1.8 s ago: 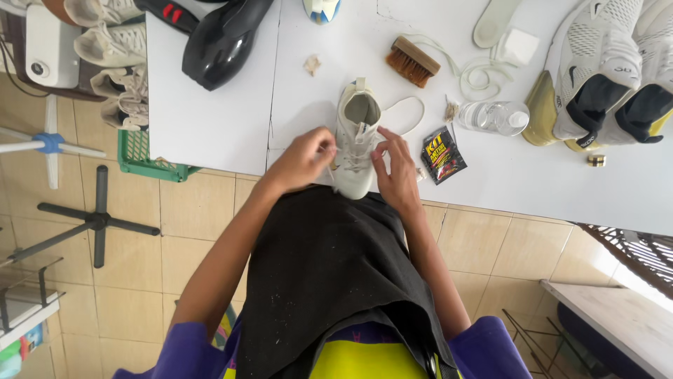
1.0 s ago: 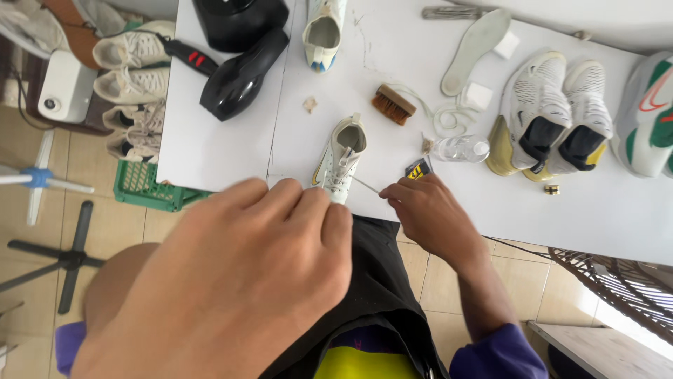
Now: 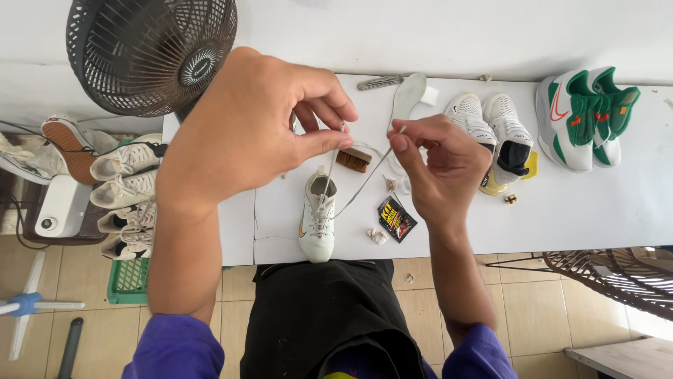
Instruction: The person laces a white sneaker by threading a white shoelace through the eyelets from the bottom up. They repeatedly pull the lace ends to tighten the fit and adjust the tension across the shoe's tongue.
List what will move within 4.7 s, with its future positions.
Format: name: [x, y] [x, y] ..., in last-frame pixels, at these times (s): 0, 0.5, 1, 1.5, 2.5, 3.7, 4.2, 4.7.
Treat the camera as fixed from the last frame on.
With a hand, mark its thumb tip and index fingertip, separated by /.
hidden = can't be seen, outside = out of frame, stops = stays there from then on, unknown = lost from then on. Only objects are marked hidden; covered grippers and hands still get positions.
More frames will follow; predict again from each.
white sneaker with gold swoosh: [318, 216] [318, 216] [318, 216] [318, 216] [318, 216] [318, 216] [316, 226] [316, 231]
white shoelace: [339, 211] [336, 220] [329, 224] [327, 230] [328, 229] [319, 224] [328, 229] [324, 228]
left hand: [352, 144]/[352, 128] [357, 130]/[346, 109] [352, 119]/[339, 103] [357, 134]/[342, 113] [357, 85]/[349, 69] [196, 161]/[196, 158] [339, 204]/[332, 194] [340, 226]/[324, 222]
right hand: [395, 135]/[400, 133] [409, 126]/[412, 138] [410, 120]/[407, 127] [413, 120]/[412, 131] [406, 93]/[412, 112] [392, 155]/[398, 157] [327, 235]/[328, 234] [321, 236]/[323, 241]

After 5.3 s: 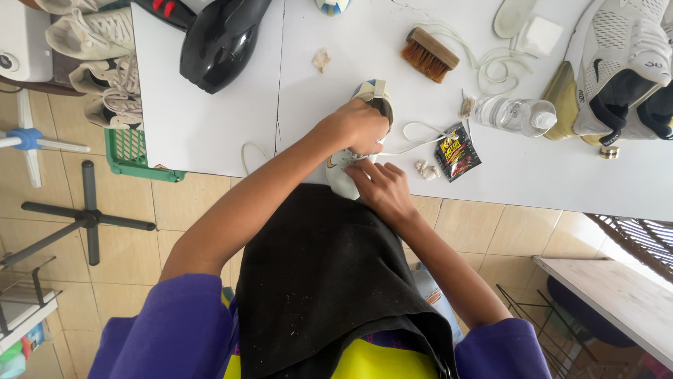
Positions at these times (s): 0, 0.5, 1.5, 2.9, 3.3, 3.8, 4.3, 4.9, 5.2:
white sneaker with gold swoosh: [352, 149] [353, 152] [357, 153] [361, 152] [366, 162] [369, 132] [360, 140] [367, 119] [361, 106]
white shoelace: [368, 156] [369, 157] [364, 169] [364, 164] [369, 171] [382, 136] [374, 142] [374, 125] [369, 112]
left hand: [380, 149]/[367, 142] [378, 148]/[367, 145] [379, 154]/[356, 143] [422, 142]/[364, 131] [419, 143]/[369, 138] [380, 115]/[355, 134] [366, 121]/[348, 146] [355, 108]/[349, 137] [344, 86]/[337, 113]
right hand: [353, 169]/[348, 172] [348, 168]/[351, 167] [371, 172]/[377, 168] [369, 171]/[377, 170] [375, 180]/[396, 178] [413, 133]/[418, 136] [386, 125]/[383, 123] [361, 143]/[374, 148] [354, 164]/[358, 173]

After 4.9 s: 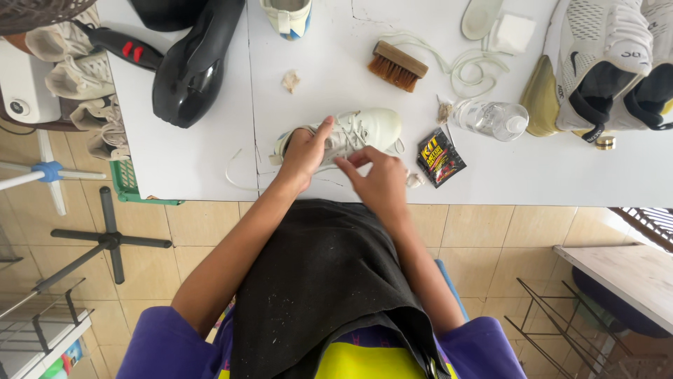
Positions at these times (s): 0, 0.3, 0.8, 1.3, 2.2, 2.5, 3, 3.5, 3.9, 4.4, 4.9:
white sneaker with gold swoosh: [345, 134] [338, 122] [323, 157] [323, 167] stops
white shoelace: [348, 141] [341, 129] [324, 179] [329, 170] [309, 356] [302, 375] outside outside outside outside [306, 211]
left hand: [330, 124]/[330, 152] [316, 104]/[316, 130] [364, 130]/[333, 158] [313, 171]/[304, 171] [215, 292]/outside [337, 371]/outside outside outside outside outside [248, 234]/[251, 227]
right hand: [337, 160]/[351, 164] [331, 182]/[337, 190] [352, 178]/[351, 179] [350, 172]/[350, 170] [429, 303]/[405, 303] [423, 246]/[597, 253] [510, 274]/[511, 261] [518, 301]/[525, 294] [524, 304]/[531, 297] [520, 315]/[525, 298] [383, 169]/[385, 160]

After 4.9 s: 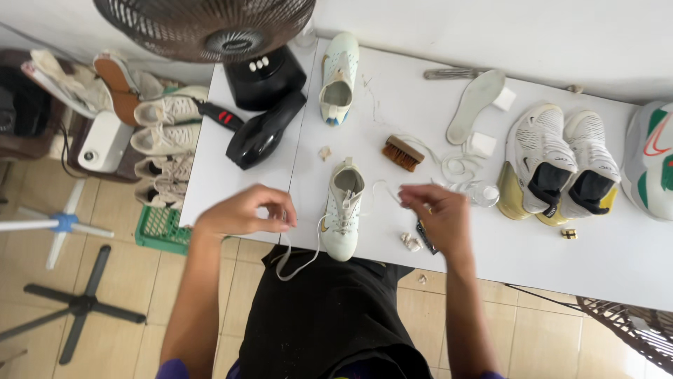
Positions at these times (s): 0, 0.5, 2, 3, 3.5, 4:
white sneaker with gold swoosh: [343, 211] [344, 223] [351, 222] [360, 216] stops
white shoelace: [339, 221] [347, 227] [353, 226] [366, 182] [363, 230] [356, 226]
left hand: [291, 229]/[293, 226] [355, 210]/[339, 205] [337, 214]/[340, 216] [325, 98]/[324, 103] [346, 201]/[354, 210] [343, 206]/[344, 210]
right hand: [400, 199]/[402, 191] [353, 226]/[359, 226] [348, 229]/[353, 231] [351, 237]/[373, 216] [365, 234]/[372, 228] [356, 233]/[356, 234]

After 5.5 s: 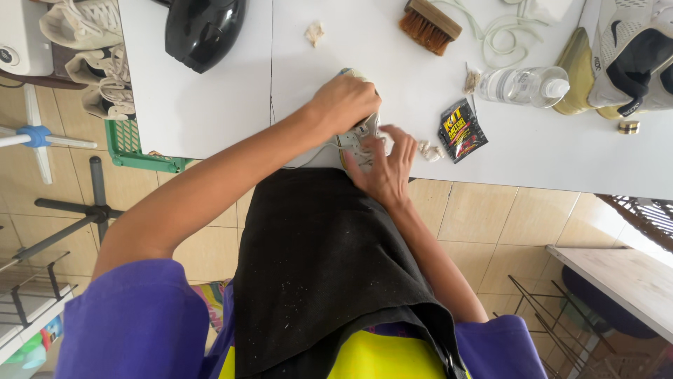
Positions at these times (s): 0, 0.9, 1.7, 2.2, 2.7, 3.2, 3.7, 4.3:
white sneaker with gold swoosh: [360, 128] [374, 125] [374, 125] [374, 125] [374, 125] [374, 125] [373, 134] [370, 133]
white shoelace: [363, 137] [367, 148] [398, 205] [400, 179] [424, 149] [405, 156] [385, 140] [381, 142]
left hand: [357, 100]/[352, 114] [338, 112]/[337, 81] [378, 197]/[398, 173] [380, 218]/[370, 214] [441, 166]/[425, 178] [392, 197]/[378, 204] [361, 120]/[361, 126] [362, 126]/[369, 129]
right hand: [347, 151]/[368, 148] [361, 156]/[365, 159] [412, 231]/[403, 239] [513, 187]/[524, 199] [404, 166]/[412, 135] [426, 121]/[419, 119] [396, 130]/[401, 124] [395, 132]/[392, 133]

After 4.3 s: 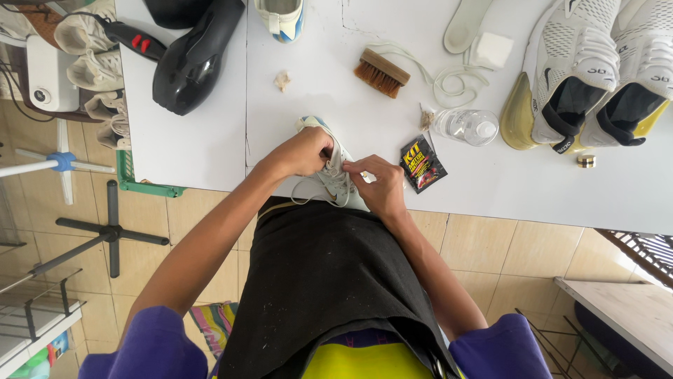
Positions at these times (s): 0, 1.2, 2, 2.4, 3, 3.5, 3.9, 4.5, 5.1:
white sneaker with gold swoosh: [335, 167] [333, 174] [331, 177] [335, 174] [337, 171] [335, 173] [323, 194] stops
white shoelace: [336, 177] [335, 176] [335, 177] [323, 154] [339, 163] [344, 171] [341, 160] [323, 208] [315, 200]
left hand: [327, 161]/[334, 164] [322, 166]/[327, 171] [309, 152]/[320, 150] [240, 94]/[263, 94] [329, 79]/[327, 93] [342, 157]/[333, 162] [317, 148]/[314, 142] [241, 142]/[275, 200] [359, 87]/[342, 54]
right hand: [350, 168]/[344, 169] [340, 170]/[342, 166] [337, 189]/[343, 158] [342, 186]/[351, 158] [348, 178]/[359, 163] [349, 168]/[353, 163] [366, 148]/[360, 143] [438, 169]/[399, 165] [374, 60]/[390, 25]

